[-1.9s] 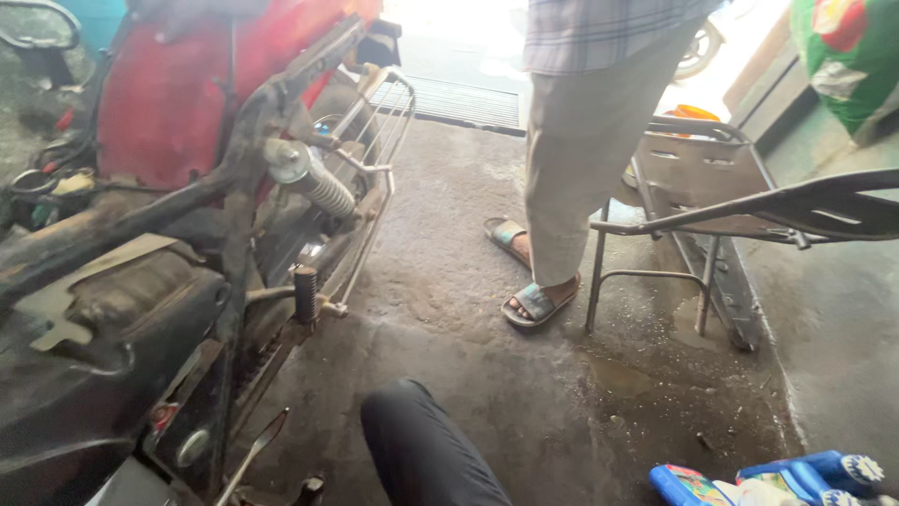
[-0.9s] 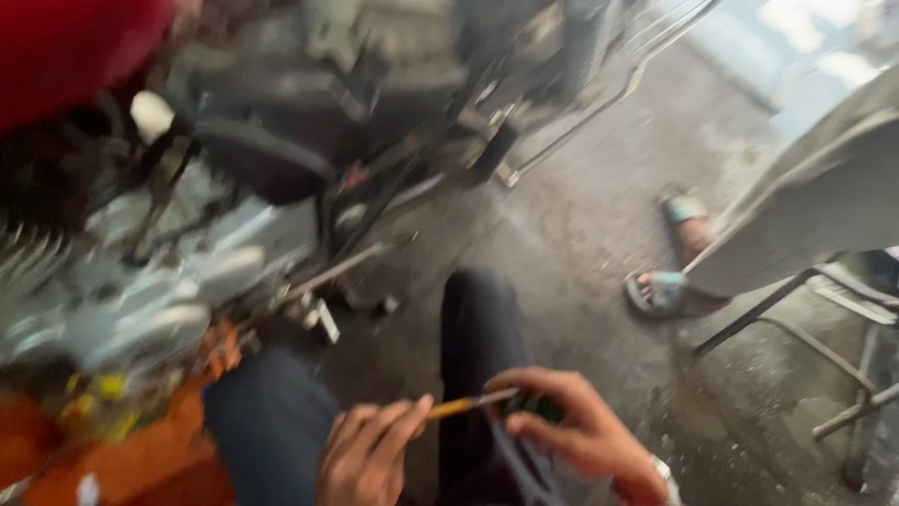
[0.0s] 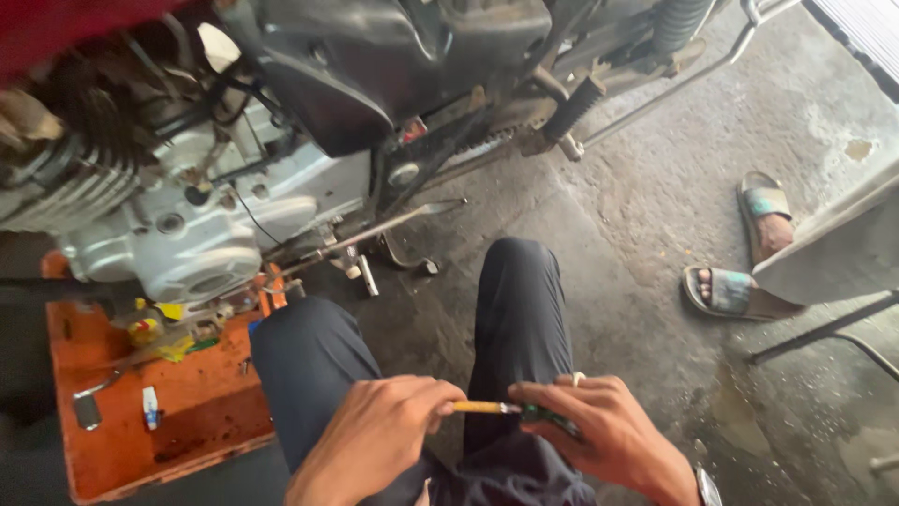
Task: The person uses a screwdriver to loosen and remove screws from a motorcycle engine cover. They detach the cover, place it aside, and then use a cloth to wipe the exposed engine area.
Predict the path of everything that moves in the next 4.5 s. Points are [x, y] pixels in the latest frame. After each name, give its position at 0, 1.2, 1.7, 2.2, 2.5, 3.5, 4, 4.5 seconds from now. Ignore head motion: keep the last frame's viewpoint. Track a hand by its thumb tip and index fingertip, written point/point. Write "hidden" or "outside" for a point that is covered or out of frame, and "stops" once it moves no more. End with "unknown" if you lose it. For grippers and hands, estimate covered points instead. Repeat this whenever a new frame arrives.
green-handled screwdriver with yellow shaft: [499, 408] [379, 199] [318, 152] [277, 149] [264, 142] [351, 128] [347, 128] [349, 138]
left hand: [444, 411]/[455, 402] [327, 143]/[359, 117] [278, 111]/[323, 75] [273, 98]/[304, 67] [254, 96]/[290, 64] [356, 119]/[382, 91] [349, 103]/[379, 92] [322, 113]/[363, 72]
right hand: [527, 431]/[515, 389] [399, 245]/[394, 192] [317, 198]/[309, 139] [244, 207]/[241, 177] [280, 298]/[304, 277] [402, 198]/[430, 171] [409, 246]/[413, 197] [419, 242]/[423, 181]

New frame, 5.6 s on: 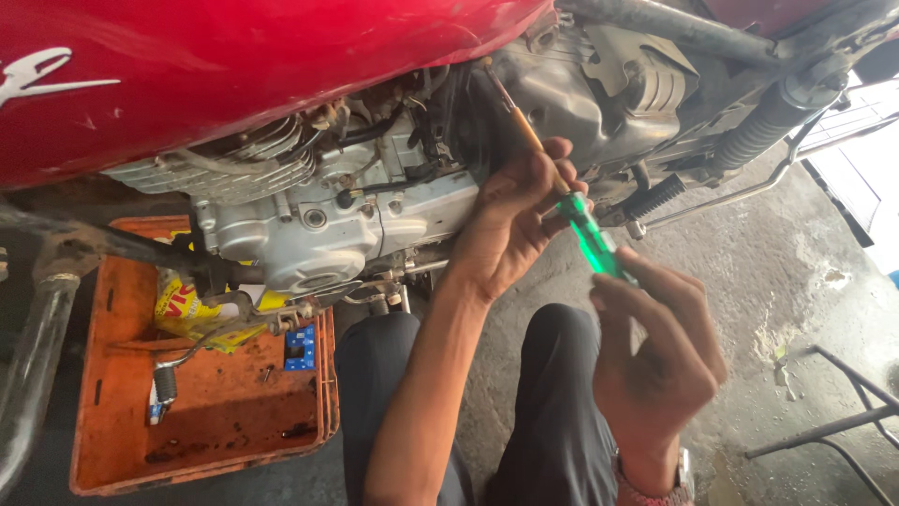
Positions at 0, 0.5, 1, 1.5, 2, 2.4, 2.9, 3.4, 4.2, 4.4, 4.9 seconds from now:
green-handled screwdriver with yellow shaft: [560, 186] [549, 199] [555, 195] [559, 196] [567, 197] [574, 193] [578, 193] [574, 196] [554, 234] [551, 255] [590, 210]
small metal screw: [487, 63] [499, 66] [506, 65] [507, 64] [511, 65] [516, 59] [521, 62] [518, 63] hidden hidden hidden
left hand: [538, 162]/[561, 145] [534, 167]/[546, 143] [542, 175]/[546, 127] [539, 175]/[553, 144] [543, 181]/[552, 163] [548, 171]/[559, 152] [556, 169]/[564, 146] [545, 180]/[557, 141] [535, 192]/[534, 161] [529, 193]/[541, 181] [591, 188]/[589, 178]
right hand: [595, 286]/[611, 266] [597, 320]/[607, 278] [596, 313]/[639, 258] [599, 304]/[626, 259] [605, 304]/[642, 268] [628, 298]/[636, 266] [623, 312]/[643, 271] [613, 285]/[635, 236] [494, 67]/[503, 45] [506, 90]/[510, 71] [746, 159]/[744, 160]

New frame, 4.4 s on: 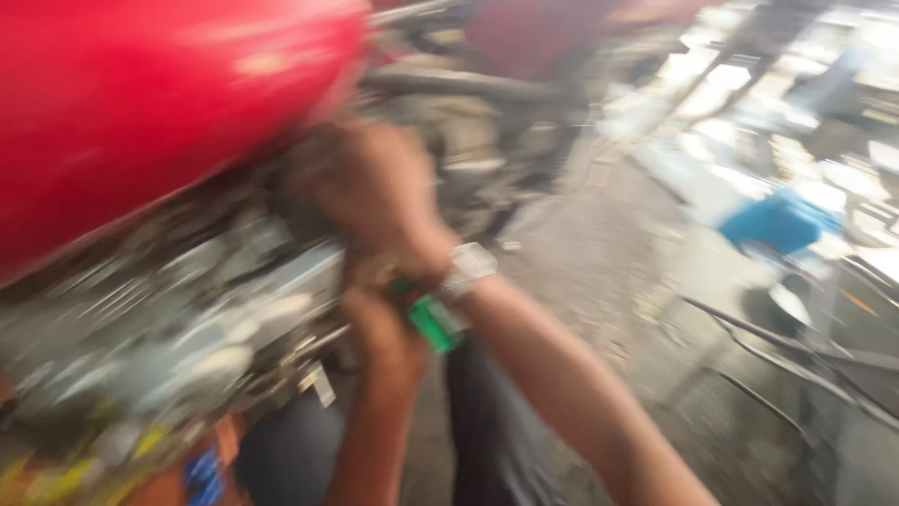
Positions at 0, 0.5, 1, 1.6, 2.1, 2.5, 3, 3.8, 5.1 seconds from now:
green-handled screwdriver with yellow shaft: [410, 295] [418, 250] hidden hidden [374, 330] [380, 315] [379, 298] [394, 279] [384, 282]
left hand: [372, 247]/[382, 233] [410, 232]/[410, 224] [297, 250]/[316, 245] [326, 225]/[343, 243] [375, 307]/[382, 290] [360, 262]/[351, 238] [360, 251]/[336, 218] [386, 252]/[378, 230] [309, 237]/[320, 224]
right hand: [312, 168]/[313, 151] [524, 179]/[527, 178] [377, 448]/[380, 443] [414, 352]/[410, 336] [441, 377]/[436, 343] [394, 333]/[382, 316] [393, 320]/[380, 308] [387, 294]/[390, 281] [388, 297]/[391, 288]

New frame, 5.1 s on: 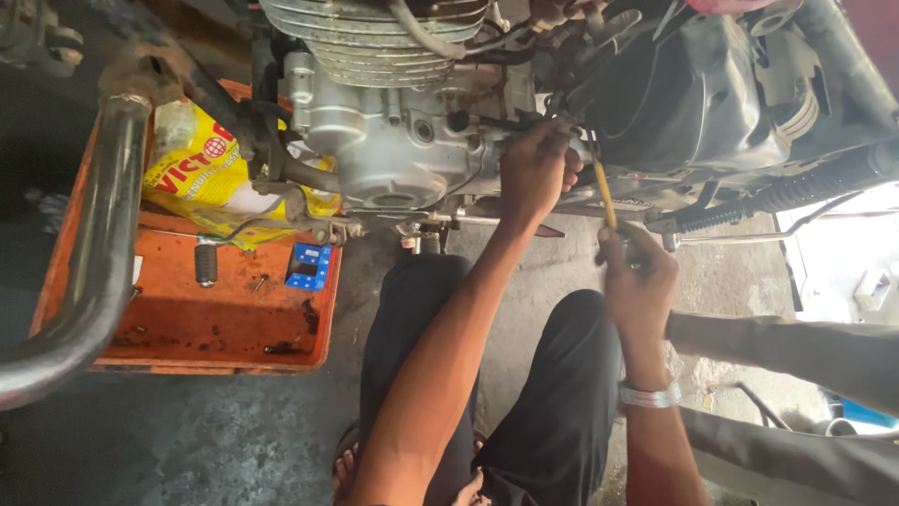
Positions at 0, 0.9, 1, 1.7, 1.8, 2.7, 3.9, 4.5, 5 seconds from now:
green-handled screwdriver with yellow shaft: [610, 214] [606, 219] [603, 221] [604, 218] [611, 219] [600, 223] [583, 230] [597, 231] [590, 230]
left hand: [562, 129]/[573, 123] [588, 148]/[594, 133] [595, 148]/[599, 132] [585, 149]/[590, 130] [584, 150]/[590, 129] [552, 157]/[557, 143] [564, 135]/[564, 166] [566, 141]/[570, 168] [565, 145]/[574, 161]
right hand: [613, 230]/[604, 223] [619, 235]/[597, 232] [605, 239]/[588, 228] [611, 238]/[599, 227] [613, 239]/[615, 224] [622, 248]/[603, 236] [592, 222]/[568, 234] [600, 211]/[577, 220] [586, 222]/[573, 232]

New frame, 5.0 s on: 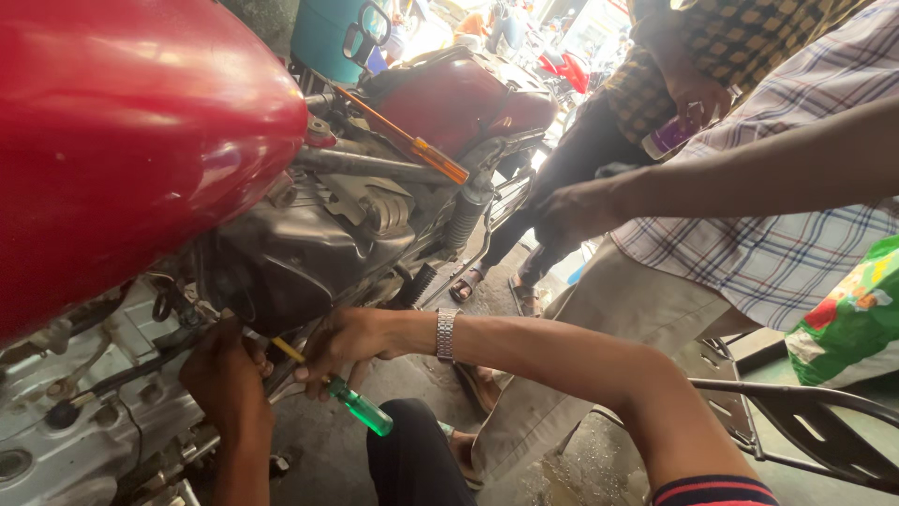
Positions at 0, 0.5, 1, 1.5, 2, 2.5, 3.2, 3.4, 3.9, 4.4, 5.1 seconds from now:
green-handled screwdriver with yellow shaft: [316, 371] [312, 373] [310, 373] [308, 374] [313, 375] [314, 371] [314, 378] [312, 380] [313, 378] [314, 375] [305, 390]
right hand: [303, 372]/[306, 381] [309, 366]/[300, 377] [307, 374]/[307, 379] [305, 373]/[297, 388] [313, 379]/[310, 382] [307, 380]/[311, 383] [310, 379]/[301, 387] [308, 382]/[305, 388] [306, 379]/[307, 388] [298, 388]/[314, 384] [292, 402]/[304, 409]

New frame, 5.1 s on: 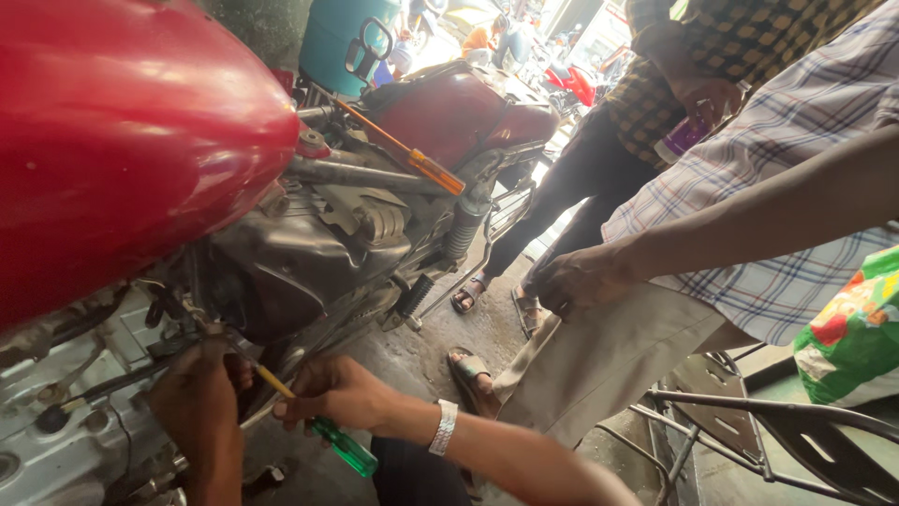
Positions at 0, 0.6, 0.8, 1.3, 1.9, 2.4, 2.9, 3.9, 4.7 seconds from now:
green-handled screwdriver with yellow shaft: [295, 401] [291, 411] [291, 416] [301, 423] [379, 461] [389, 471] [386, 473] [384, 480] [382, 479]
left hand: [221, 341]/[237, 353] [213, 333]/[229, 339] [209, 338]/[206, 329] [208, 345]/[219, 341] [229, 360]/[245, 346] [220, 354]/[221, 339] [213, 346]/[225, 334] [211, 338]/[214, 333] [194, 350]/[200, 356]
right hand: [281, 413]/[293, 420] [274, 418]/[290, 416] [268, 423]/[285, 422] [282, 433]/[298, 435] [363, 459]/[372, 467] [376, 467]/[385, 477] [372, 470]/[381, 482] [369, 478]/[379, 485] [374, 488]/[382, 493]

